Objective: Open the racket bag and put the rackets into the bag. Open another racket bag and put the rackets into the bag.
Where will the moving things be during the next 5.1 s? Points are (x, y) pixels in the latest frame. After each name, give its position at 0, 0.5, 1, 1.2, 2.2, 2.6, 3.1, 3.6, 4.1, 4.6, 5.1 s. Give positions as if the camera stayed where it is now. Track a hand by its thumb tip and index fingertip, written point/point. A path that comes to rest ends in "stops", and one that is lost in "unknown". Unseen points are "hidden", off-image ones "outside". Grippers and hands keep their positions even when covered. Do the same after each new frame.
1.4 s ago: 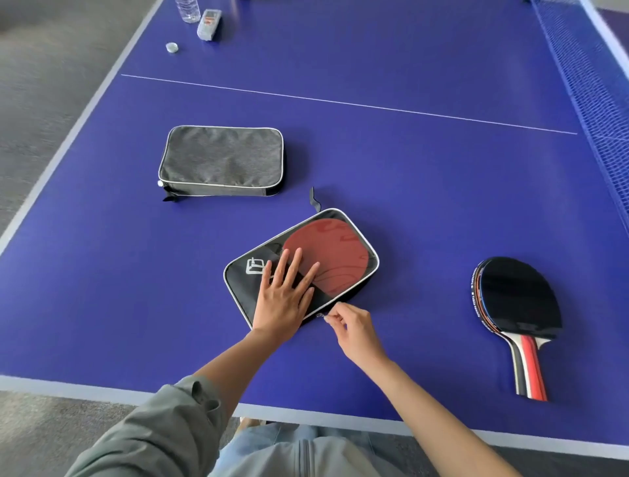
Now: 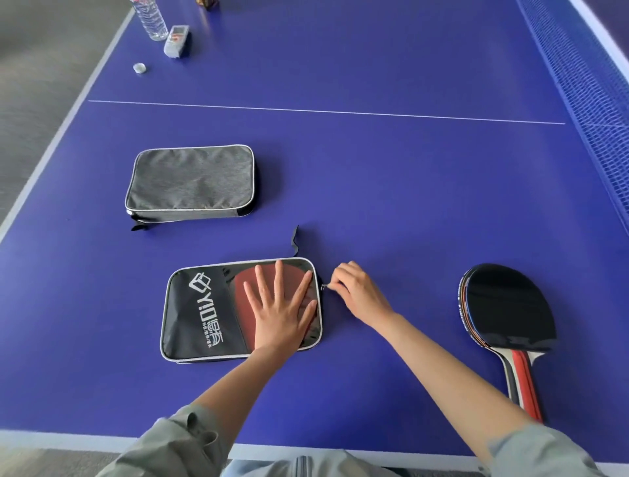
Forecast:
black racket bag with clear window: (242, 310) (241, 311) (242, 312) (237, 312) (138, 315) stops
gray fabric racket bag: (192, 181) (192, 181) (192, 181) (192, 181) (192, 181) (192, 181) (198, 186) (312, 253) (348, 308) stops
left hand: (310, 300)/(304, 273) (298, 302)/(297, 273) (257, 301)/(258, 276) (226, 306)/(228, 278) (118, 304)/(133, 282) (155, 198)/(159, 182) (165, 200)/(159, 183) (275, 266)/(263, 239) (276, 325)/(270, 309) (273, 347)/(278, 335) (257, 334)/(265, 336)
right hand: (331, 282)/(341, 290) (317, 257)/(322, 263) (314, 272)/(314, 259) (273, 310)/(284, 275) (152, 313)/(167, 286) (204, 212)/(213, 191) (225, 201)/(236, 183) (339, 273)/(352, 253) (380, 330)/(392, 305) (299, 336)/(300, 304) (273, 346)/(277, 307)

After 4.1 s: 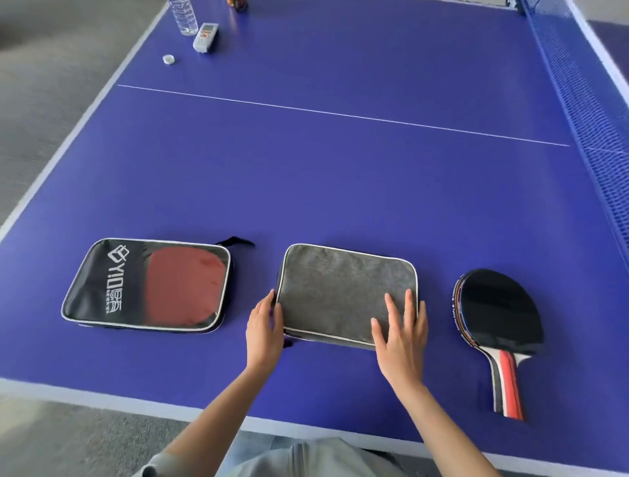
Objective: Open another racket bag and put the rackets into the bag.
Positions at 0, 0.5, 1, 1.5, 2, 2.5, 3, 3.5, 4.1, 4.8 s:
gray fabric racket bag: (347, 296) (348, 297) (345, 299) (344, 297) (343, 295) (342, 290) (328, 304) stops
left hand: (277, 305)/(273, 290) (273, 326)/(278, 315) (259, 312)/(266, 315) (261, 275)/(266, 276) (265, 274)/(263, 266) (279, 282)/(276, 281) (266, 277)/(264, 273) (298, 245)/(291, 234) (302, 243)/(299, 246) (350, 283)/(345, 262)
right hand: (376, 319)/(389, 298) (298, 318)/(302, 288) (273, 324)/(280, 289) (272, 321)/(277, 290) (267, 274)/(274, 273) (274, 255)/(281, 263) (287, 240)/(292, 239) (305, 235)/(307, 240) (342, 250)/(352, 250) (383, 269)/(382, 268)

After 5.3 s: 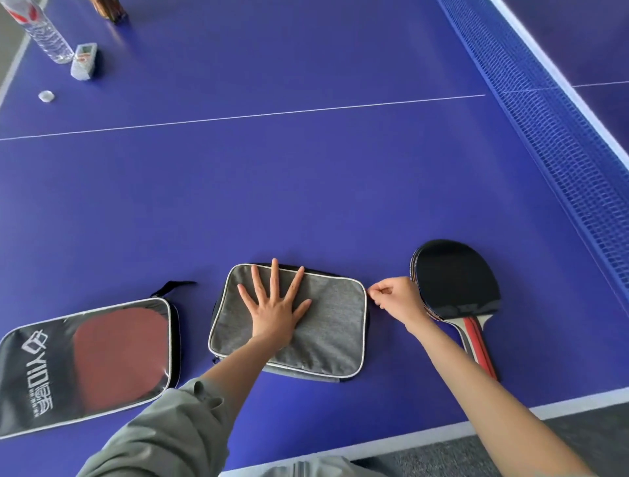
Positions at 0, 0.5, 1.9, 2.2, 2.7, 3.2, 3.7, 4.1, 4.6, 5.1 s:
gray fabric racket bag: (290, 321) (289, 320) (309, 319) (294, 323) (252, 329) (253, 328) (252, 337) (270, 335) stops
left hand: (307, 297)/(296, 265) (308, 297)/(297, 266) (306, 311)/(293, 278) (329, 299)/(281, 268) (252, 312)/(237, 259) (233, 323)/(229, 275) (219, 358)/(228, 327) (230, 364)/(238, 331) (270, 337)/(263, 308) (277, 334)/(274, 304)
right hand: (373, 293)/(370, 296) (371, 366)/(366, 370) (356, 332)/(366, 332) (345, 320)/(335, 310) (283, 349)/(289, 310) (311, 351)/(304, 317) (343, 347)/(328, 308) (369, 329)/(349, 295) (310, 338)/(315, 297) (319, 336)/(322, 302)

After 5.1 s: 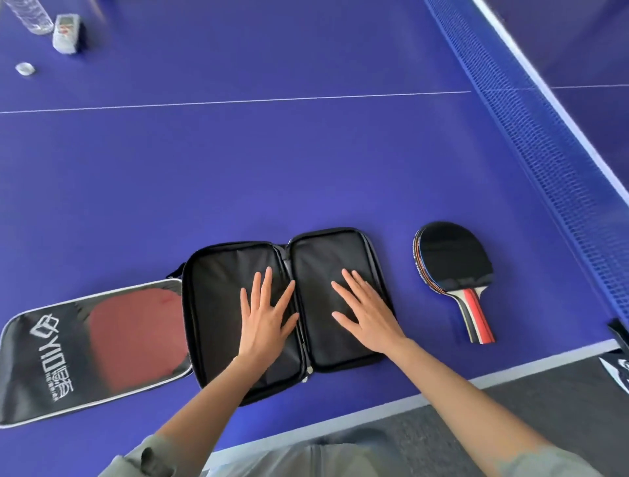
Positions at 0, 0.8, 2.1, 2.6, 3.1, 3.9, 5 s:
gray fabric racket bag: (290, 310) (290, 310) (290, 310) (290, 310) (294, 307) (334, 302) (343, 297)
stacked pair of black table tennis rackets: (456, 272) (460, 273) (339, 286) (337, 289) (338, 289) (347, 290) hidden
left hand: (296, 311)/(290, 283) (438, 269)/(425, 266) (313, 282)/(297, 271) (302, 274)/(280, 265) (220, 279)/(177, 267) (288, 234)/(298, 236) (363, 280)/(334, 255)
right hand: (335, 311)/(336, 280) (467, 260)/(481, 239) (363, 270)/(370, 253) (341, 265)/(345, 244) (322, 277)/(323, 252) (327, 262)/(318, 246) (348, 264)/(338, 245)

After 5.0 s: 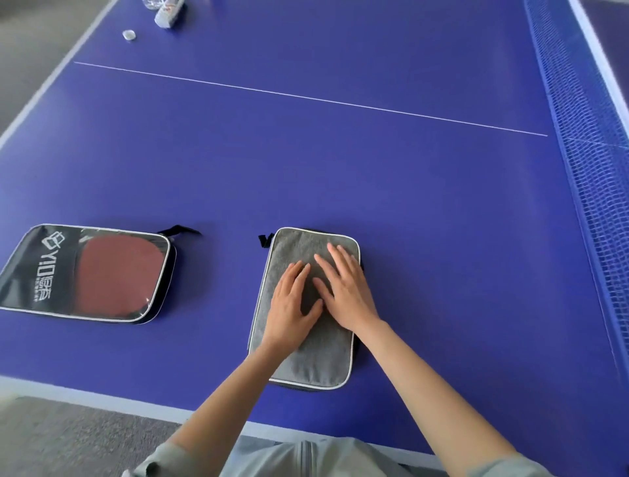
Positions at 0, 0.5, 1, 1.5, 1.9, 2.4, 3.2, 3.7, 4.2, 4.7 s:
gray fabric racket bag: (306, 308) (308, 307) (332, 298) (328, 296) (329, 297) (327, 297) (329, 296) (330, 296) (330, 301) (329, 288)
left hand: (326, 297)/(308, 262) (336, 354)/(323, 294) (291, 293)/(282, 258) (258, 320)/(260, 315) (264, 313)/(260, 318) (260, 317)/(258, 315) (250, 287)/(250, 288) (244, 308)/(243, 311) (250, 334)/(254, 341) (248, 285)/(253, 297)
right hand: (319, 276)/(321, 254) (323, 277)/(324, 252) (355, 307)/(375, 290) (289, 287)/(288, 264) (291, 288)/(289, 264) (290, 288)/(288, 264) (291, 289)/(289, 266) (293, 288)/(291, 268) (295, 294)/(288, 274) (293, 271)/(299, 250)

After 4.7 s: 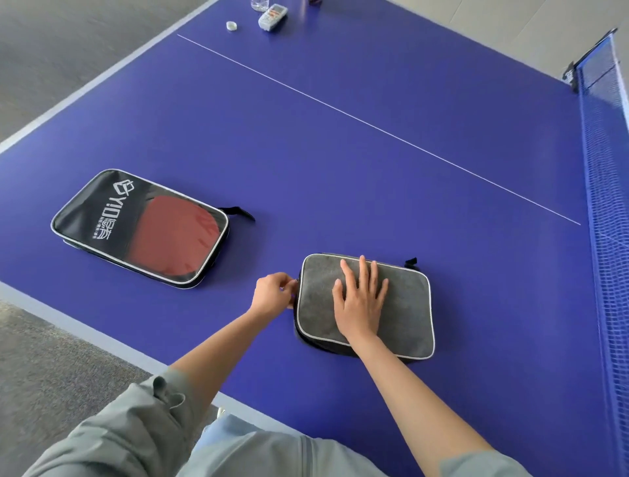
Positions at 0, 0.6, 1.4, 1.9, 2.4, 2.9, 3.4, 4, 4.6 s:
gray fabric racket bag: (365, 306) (364, 300) (365, 297) (364, 298) (365, 299) (365, 299) (366, 300) (370, 302) (359, 331)
left hand: (290, 281)/(291, 293) (296, 290)/(301, 281) (300, 289)/(302, 278) (298, 304)/(300, 291) (284, 271)/(294, 259) (295, 270)/(299, 270) (281, 302)/(283, 304) (300, 292)/(304, 300) (320, 260)/(323, 263)
right hand: (338, 280)/(344, 262) (292, 298)/(298, 271) (329, 277)/(331, 261) (321, 286)/(324, 264) (315, 294)/(317, 269) (311, 291)/(320, 264) (316, 286)/(320, 264) (330, 291)/(336, 266) (337, 293)/(361, 273)

